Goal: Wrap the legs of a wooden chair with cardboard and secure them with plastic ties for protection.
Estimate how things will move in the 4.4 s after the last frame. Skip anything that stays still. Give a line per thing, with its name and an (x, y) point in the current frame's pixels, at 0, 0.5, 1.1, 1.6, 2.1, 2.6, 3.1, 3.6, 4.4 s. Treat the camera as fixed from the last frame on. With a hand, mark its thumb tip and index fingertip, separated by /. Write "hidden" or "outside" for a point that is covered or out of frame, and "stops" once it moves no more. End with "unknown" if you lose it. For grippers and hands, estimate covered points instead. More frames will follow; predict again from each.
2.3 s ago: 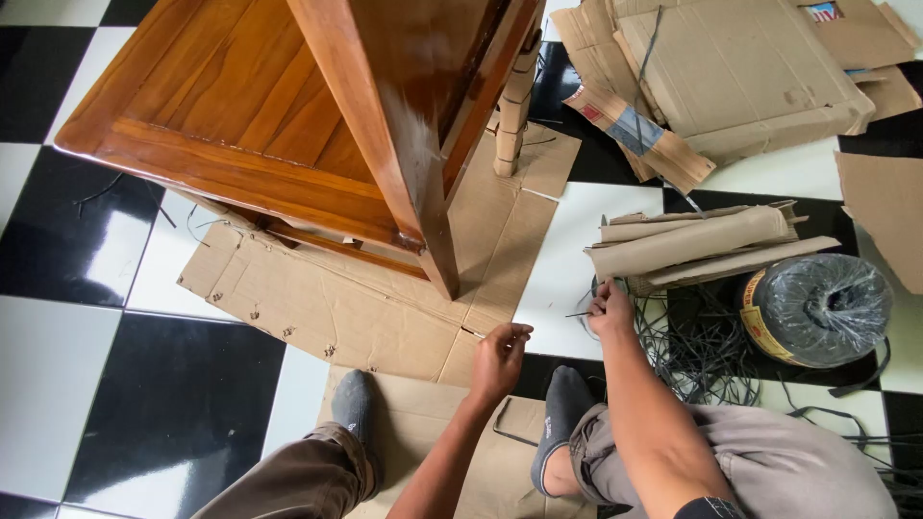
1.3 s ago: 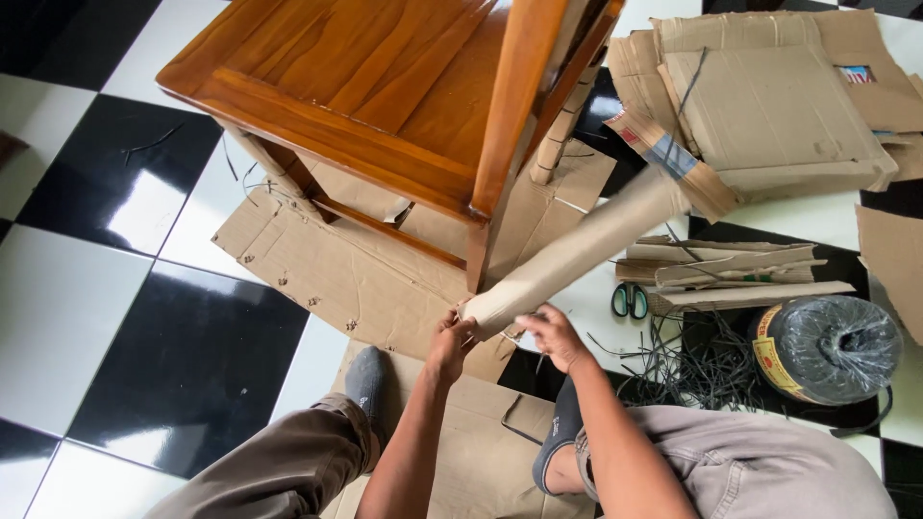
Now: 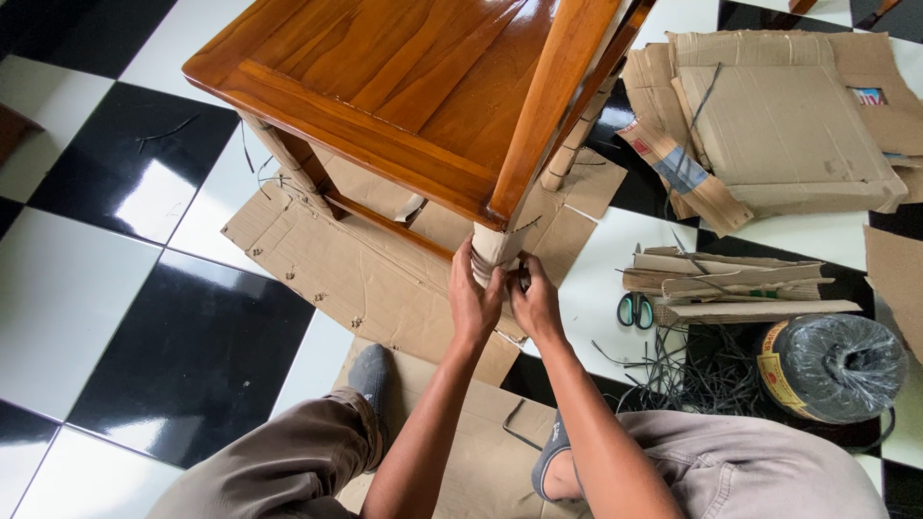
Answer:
black plastic tie: hidden hidden (533, 304) (563, 271) (516, 241) (504, 242) (491, 243) (478, 245) (493, 257)
left hand: (502, 274)/(475, 237) (520, 252)/(490, 226) (516, 247)/(502, 239) (518, 250)/(503, 239) (516, 254)/(508, 239) (488, 269)/(495, 234) (474, 213)/(475, 208) (468, 241)/(461, 243) (493, 265)/(490, 266)
right hand: (512, 279)/(515, 252) (508, 270)/(506, 251) (573, 248)/(542, 259) (564, 260)/(554, 259) (505, 258)/(509, 243) (468, 249)/(497, 220) (471, 249)/(497, 217) (476, 248)/(504, 234) (505, 271)/(501, 270)

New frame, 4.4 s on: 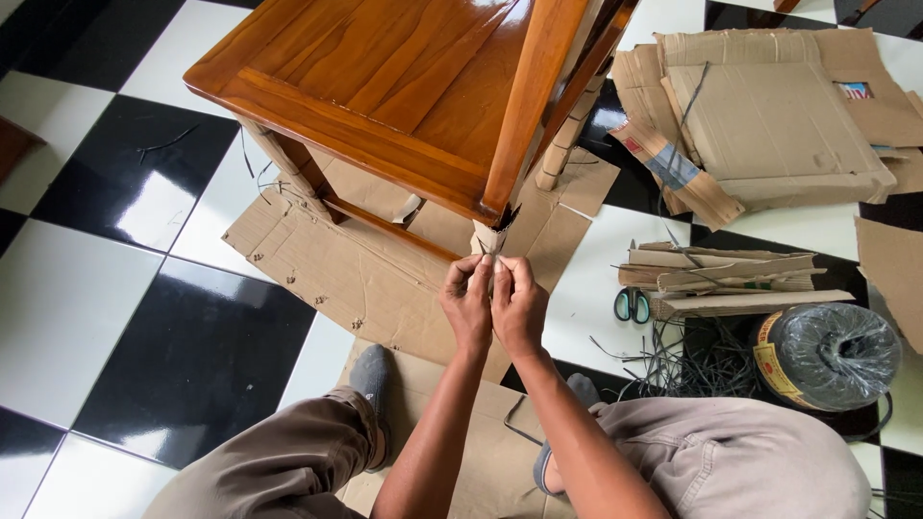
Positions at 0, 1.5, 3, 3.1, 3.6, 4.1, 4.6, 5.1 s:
left hand: (490, 260)/(486, 261) (481, 283)/(484, 276) (476, 251)/(482, 255) (481, 253)/(485, 254) (482, 266)/(476, 262) (464, 249)/(460, 255) (456, 237)/(463, 243) (447, 222)/(453, 228)
right hand: (501, 265)/(497, 265) (494, 258)/(491, 267) (494, 264)/(489, 259) (495, 263)/(489, 261) (497, 272)/(495, 261) (519, 245)/(528, 253) (528, 231)/(523, 250) (526, 213)/(522, 236)

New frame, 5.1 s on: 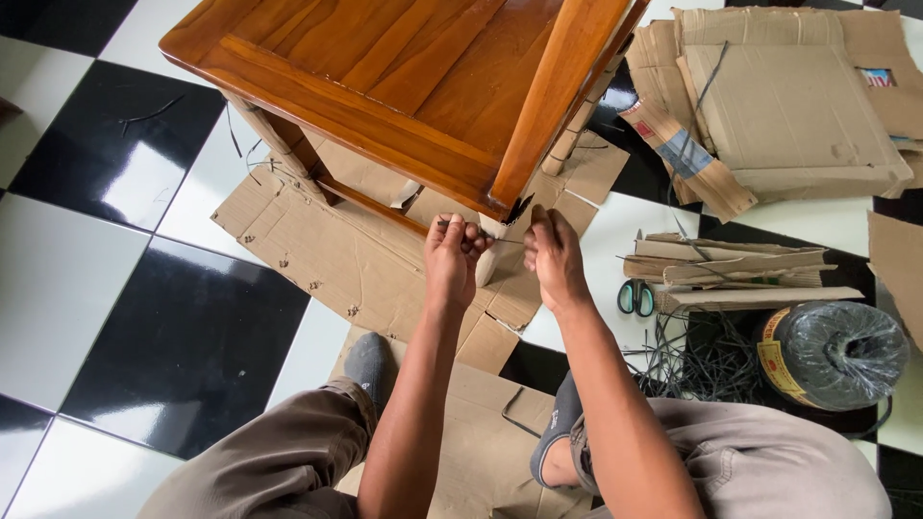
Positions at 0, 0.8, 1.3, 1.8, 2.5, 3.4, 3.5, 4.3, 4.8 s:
left hand: (455, 214)/(460, 221) (491, 235)/(480, 229) (490, 238)/(484, 238) (495, 238)/(491, 236) (499, 237)/(504, 237) (495, 240)/(499, 240) stops
right hand: (538, 207)/(532, 231) (534, 235)/(533, 250) (510, 251)/(514, 253) (508, 259)/(500, 252) (509, 251)/(499, 250) (511, 242)/(505, 238) (510, 244)/(502, 238) (511, 248)/(503, 243) (506, 250)/(504, 245)

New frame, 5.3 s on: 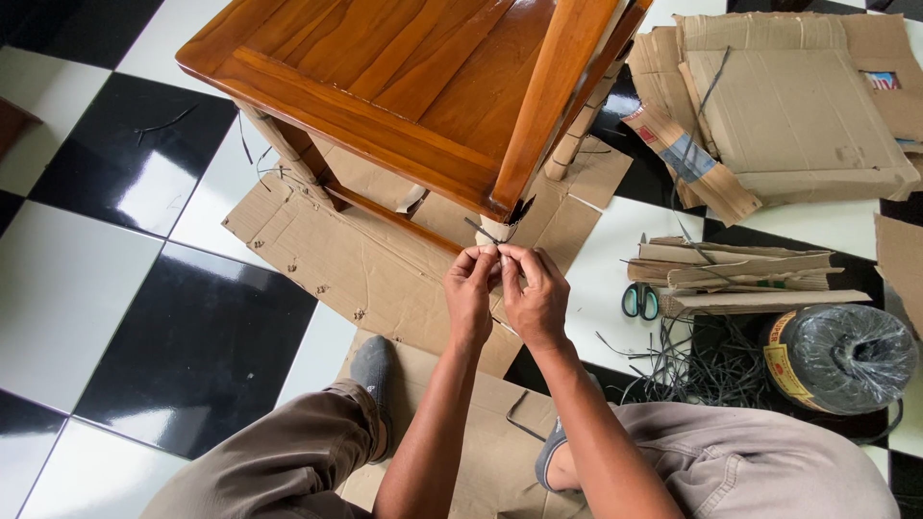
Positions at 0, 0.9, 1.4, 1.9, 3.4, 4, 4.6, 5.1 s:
black plastic tie: hidden hidden hidden hidden hidden hidden (621, 361) (598, 321)
left hand: (493, 250)/(495, 252) (493, 262)/(491, 251) (491, 256)/(489, 250) (478, 247)/(477, 242) (521, 324)/(515, 322) (523, 357)/(517, 356) (525, 356)/(520, 356) (549, 335)/(544, 335)
right hand: (505, 257)/(498, 252) (505, 265)/(497, 259) (512, 260)/(507, 254) (520, 263)/(519, 263) (552, 316)/(553, 323) (603, 352)/(610, 348) (611, 366)/(611, 361) (593, 326)/(595, 317)

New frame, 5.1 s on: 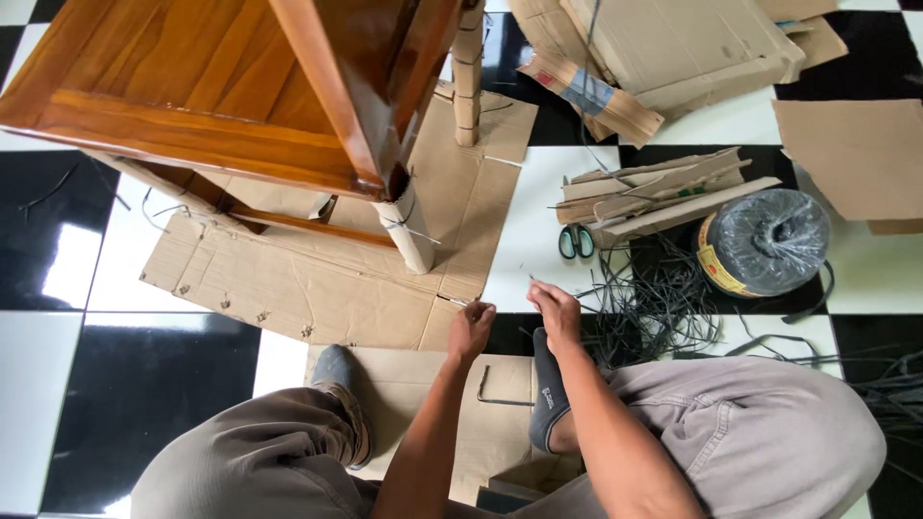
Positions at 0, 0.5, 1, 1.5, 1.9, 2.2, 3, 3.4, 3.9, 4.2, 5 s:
black plastic tie: (535, 283) (476, 283) (508, 298) (386, 215) (389, 237) (410, 264) (419, 270) stops
left hand: (495, 309)/(492, 310) (466, 274)/(465, 278) (370, 260)/(375, 264) (382, 214)/(383, 215) (386, 244)/(387, 239) (406, 269)/(410, 273) (406, 270)/(406, 271) (418, 277)/(420, 279) (421, 281)/(423, 283) (420, 284)/(421, 286) (433, 285)/(430, 287)
right hand: (530, 290)/(532, 280) (481, 284)/(483, 283) (488, 251)/(491, 256) (421, 193)/(417, 192) (430, 221)/(432, 225) (441, 249)/(447, 257) (429, 271)/(430, 277) (424, 294)/(427, 299) (425, 290)/(427, 288) (420, 266)/(437, 243) (420, 274)/(428, 274)

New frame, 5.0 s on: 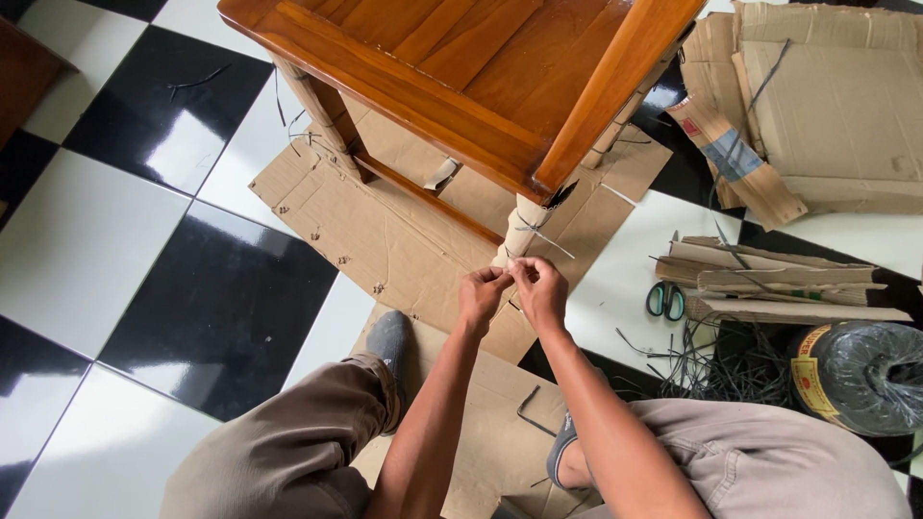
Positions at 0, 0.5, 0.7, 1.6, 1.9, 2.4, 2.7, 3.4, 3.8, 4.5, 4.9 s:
black plastic tie: (509, 262) (507, 260) (505, 256) (505, 251) (510, 251) (507, 251) (506, 247) (512, 246) (511, 245) (513, 249) (517, 243)
left hand: (517, 278)/(513, 279) (510, 275)/(509, 274) (511, 271)/(514, 266) (515, 274)/(519, 264) (516, 267)/(512, 258) (506, 264)/(505, 265) (510, 251)/(505, 257) (511, 247)/(510, 247) (513, 257)/(510, 247) (506, 257)/(503, 251) (505, 253)/(503, 251)
right hand: (511, 263)/(517, 266) (509, 262)/(510, 265) (506, 262)/(507, 259) (506, 257)/(505, 259) (514, 257)/(512, 261) (516, 261)/(508, 255) (514, 258)/(511, 254) (517, 253)/(516, 254) (518, 255)/(514, 252) (527, 254)/(526, 251) (551, 237)/(550, 249)

